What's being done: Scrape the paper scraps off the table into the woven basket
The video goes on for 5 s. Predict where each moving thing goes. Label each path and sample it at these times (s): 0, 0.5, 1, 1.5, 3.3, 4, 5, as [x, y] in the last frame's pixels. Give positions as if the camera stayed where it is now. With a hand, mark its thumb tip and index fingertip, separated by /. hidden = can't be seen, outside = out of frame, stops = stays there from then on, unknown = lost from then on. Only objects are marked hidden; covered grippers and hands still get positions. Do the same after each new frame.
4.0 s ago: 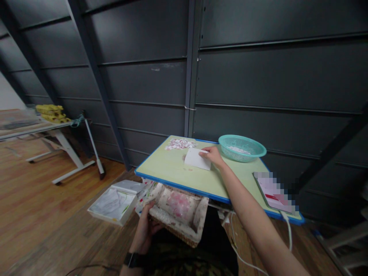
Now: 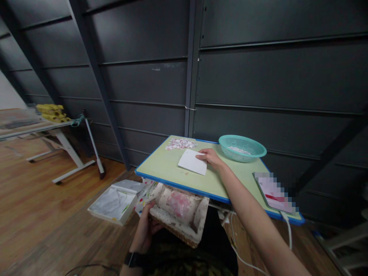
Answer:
white scraper card: [193, 162] [200, 162] [196, 162] [193, 163] [199, 155] [206, 154] [196, 158]
right hand: [196, 158]/[197, 157] [202, 159]/[202, 157] [198, 159]/[199, 158] [194, 162]/[196, 159] [202, 148]/[202, 148] [212, 147]/[210, 147] [199, 151]/[198, 151]

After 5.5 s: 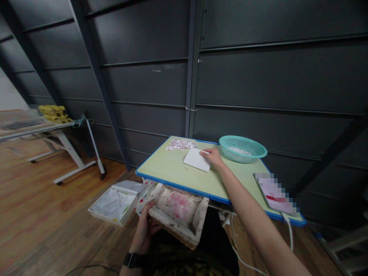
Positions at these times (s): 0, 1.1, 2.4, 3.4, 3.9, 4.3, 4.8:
white scraper card: [197, 159] [200, 152] [200, 154] [205, 158] [202, 161] [206, 159] [203, 158]
right hand: [199, 153]/[199, 154] [205, 145]/[204, 147] [202, 151]/[201, 153] [207, 153]/[208, 154] [203, 156]/[205, 157] [207, 154]/[209, 156] [206, 152]/[206, 153]

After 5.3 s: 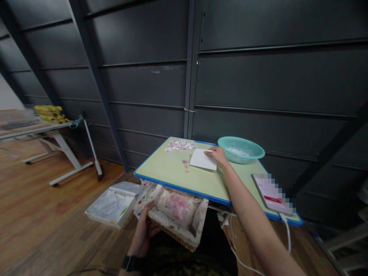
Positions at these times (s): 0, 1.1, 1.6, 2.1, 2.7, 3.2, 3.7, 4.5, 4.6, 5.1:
white scraper card: [203, 159] [196, 164] [190, 168] [186, 170] [195, 151] [187, 152] [197, 151] [200, 157] [201, 157] [196, 160]
right hand: [205, 154]/[205, 154] [197, 160]/[201, 161] [192, 164]/[194, 164] [187, 167]/[189, 166] [201, 146]/[199, 148] [192, 155]/[189, 154] [200, 153]/[199, 154] [202, 151]/[201, 153] [203, 151]/[202, 153] [198, 153]/[198, 156]

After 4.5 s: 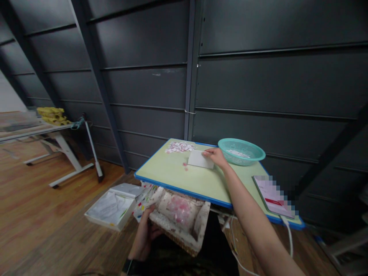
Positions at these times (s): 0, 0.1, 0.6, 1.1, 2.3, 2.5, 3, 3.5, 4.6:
white scraper card: [201, 159] [202, 159] [196, 161] [196, 163] [206, 161] [205, 163] [201, 165] [196, 168] [193, 164]
right hand: [203, 153]/[202, 155] [203, 153]/[202, 155] [199, 155]/[199, 158] [198, 156]/[198, 158] [210, 156]/[212, 157] [208, 157]/[210, 159] [204, 160]/[205, 161] [198, 162]/[200, 164] [195, 157]/[194, 159]

